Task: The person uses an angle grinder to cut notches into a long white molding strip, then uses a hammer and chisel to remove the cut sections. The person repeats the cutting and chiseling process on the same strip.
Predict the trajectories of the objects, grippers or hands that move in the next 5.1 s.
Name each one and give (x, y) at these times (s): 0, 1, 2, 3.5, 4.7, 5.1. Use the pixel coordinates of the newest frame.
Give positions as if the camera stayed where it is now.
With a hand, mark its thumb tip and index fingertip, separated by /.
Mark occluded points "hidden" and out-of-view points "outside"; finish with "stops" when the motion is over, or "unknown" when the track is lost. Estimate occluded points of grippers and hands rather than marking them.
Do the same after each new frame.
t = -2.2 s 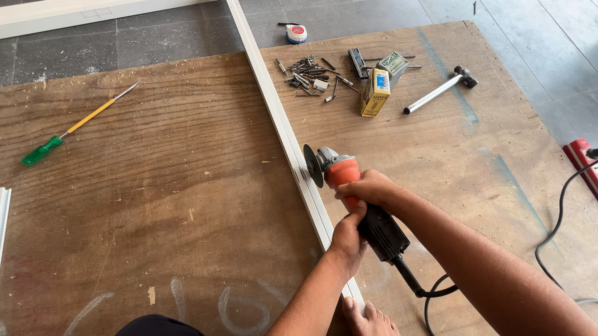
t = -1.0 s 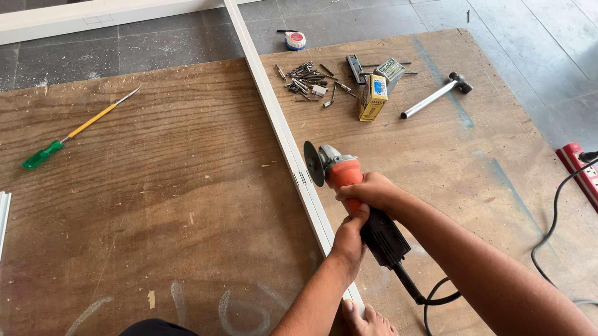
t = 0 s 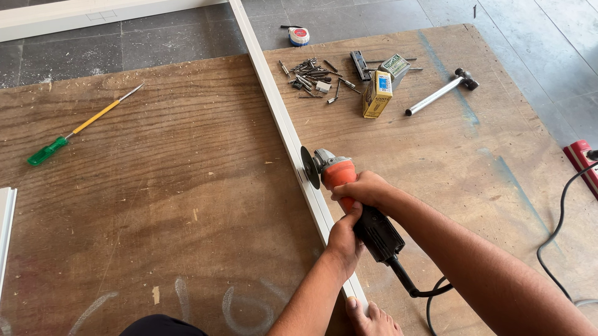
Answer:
orange and black angle grinder: (351, 200) (440, 208) (582, 233) outside (449, 218) (429, 222)
long white molding strip: (302, 175) (310, 173) (310, 177) (398, 154) (361, 194) (362, 194)
long white molding strip: (308, 175) (316, 172) (317, 177) (400, 147) (357, 164) (357, 164)
left hand: (356, 202)/(373, 210) (345, 257)/(318, 247) (334, 222)/(312, 220) (369, 175)/(362, 153) (304, 223)/(300, 210) (314, 224)/(306, 209)
right hand: (336, 197)/(348, 195) (432, 201)/(421, 204) (571, 211)/(550, 212) outside (435, 217)/(435, 212) (417, 221)/(420, 209)

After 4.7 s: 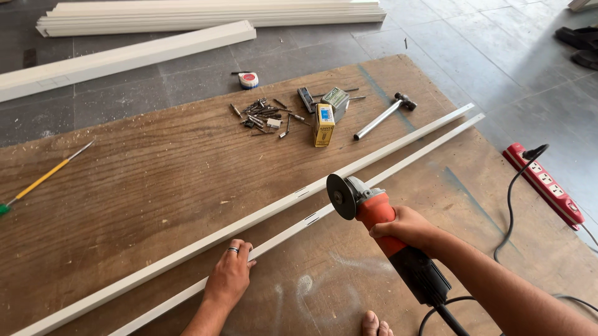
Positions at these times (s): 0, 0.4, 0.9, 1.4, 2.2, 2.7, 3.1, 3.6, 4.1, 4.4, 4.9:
orange and black angle grinder: (387, 231) (372, 237) (368, 237) stops
left hand: (254, 257)/(248, 244) (264, 257)/(255, 243) (264, 255)/(256, 241) (263, 254)/(256, 242) (262, 255)/(256, 240) (264, 252)/(256, 239) (291, 237)/(280, 227) stops
right hand: (372, 232)/(376, 227) (358, 239)/(364, 226) (355, 238)/(361, 226) stops

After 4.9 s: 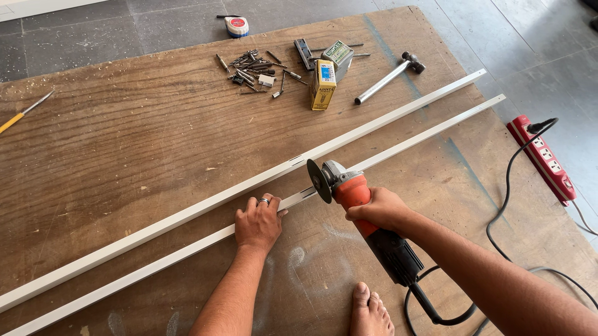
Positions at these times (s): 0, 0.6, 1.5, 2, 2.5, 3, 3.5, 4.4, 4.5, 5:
orange and black angle grinder: (363, 218) (363, 217) (366, 225) (364, 225) (363, 226) (363, 226) (362, 225) (362, 226) (364, 227) (373, 235)
right hand: (351, 218)/(361, 208) (350, 219)/(360, 209) (350, 224)/(355, 214) (349, 224)/(356, 212) (349, 225)/(358, 212) (351, 225)/(359, 214) (350, 224)/(358, 212) (349, 226)/(359, 215) (351, 227)/(359, 217) (357, 233)/(365, 225)

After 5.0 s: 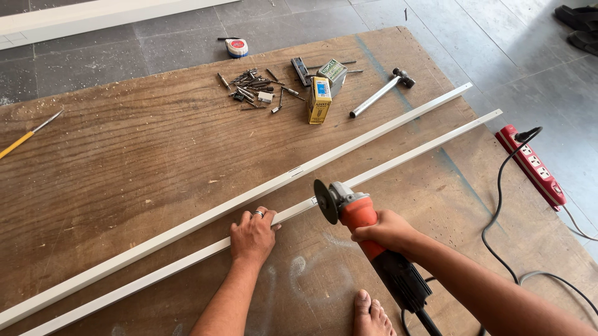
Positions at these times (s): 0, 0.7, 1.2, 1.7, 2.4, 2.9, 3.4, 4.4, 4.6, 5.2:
orange and black angle grinder: (370, 240) (364, 196) (349, 187) (349, 189) (348, 190) (349, 190) (347, 190) (352, 199) (343, 195) (336, 197)
left hand: (277, 226)/(272, 215) (266, 196)/(258, 184) (264, 196)/(258, 184) (263, 198)/(257, 185) (263, 198)/(257, 185) (263, 197)/(258, 185) (259, 199)/(259, 185) (261, 197)/(260, 185) (265, 196)/(259, 185) (266, 196)/(260, 186)
right hand: (355, 238)/(362, 230) (350, 192)/(356, 188) (336, 186)/(345, 181) (336, 187)/(344, 182) (336, 189)/(345, 182) (336, 188)/(345, 182) (335, 189)/(344, 181) (339, 198)/(347, 192) (329, 193)/(337, 188) (323, 195)/(331, 189)

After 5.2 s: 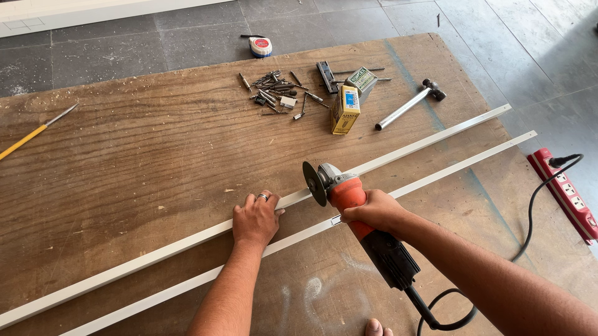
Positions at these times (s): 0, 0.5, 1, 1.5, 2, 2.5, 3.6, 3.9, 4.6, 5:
orange and black angle grinder: (359, 222) (358, 222) (359, 222) (359, 222) (360, 225) (404, 247) (486, 292) (485, 290) (475, 271) (464, 258)
long white molding strip: (307, 192) (308, 192) (308, 192) (308, 193) (309, 193) (323, 185) stops
left hand: (281, 213)/(275, 200) (282, 213)/(275, 200) (281, 213)/(275, 201) (281, 213)/(275, 200) (283, 213)/(276, 201) (293, 211)/(280, 186) outside/(443, 308) outside/(432, 302) outside/(419, 298) (463, 328)/(426, 295)
right hand: (346, 221)/(353, 212) (346, 222)/(355, 212) (346, 223)/(355, 211) (346, 222)/(356, 212) (347, 224)/(358, 214) (408, 220)/(386, 235) (540, 275)/(473, 259) (537, 275)/(474, 258) (521, 267)/(464, 255) (444, 255)/(441, 260)

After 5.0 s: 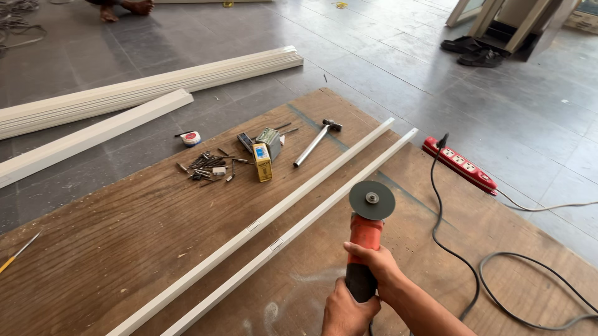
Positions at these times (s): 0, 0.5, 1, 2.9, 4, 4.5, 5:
orange and black angle grinder: (364, 241) (387, 237) (397, 239) hidden (408, 237) stops
long white molding strip: (277, 245) (277, 245) (273, 251) (267, 290) (263, 289) (259, 302) (266, 300)
long white molding strip: (255, 227) (255, 227) (249, 232) (262, 284) (256, 286) (251, 300) (258, 298)
hammer with silver handle: (315, 144) (315, 144) (315, 144) (328, 141) (339, 216) (340, 239) (335, 245)
yellow chisel with green handle: (6, 265) (6, 265) (6, 265) (43, 235) (259, 271) (241, 292) (224, 272)
left hand: (377, 298)/(351, 285) (299, 288)/(275, 253) (212, 320)/(181, 270) (33, 284)/(20, 285) outside/(223, 330) outside (234, 318)/(222, 313)
right hand: (346, 244)/(356, 251) (373, 238)/(395, 244) (382, 238)/(419, 243) (313, 157)/(319, 160) (324, 223)/(334, 233) (325, 241)/(333, 253) (326, 255)/(336, 268)

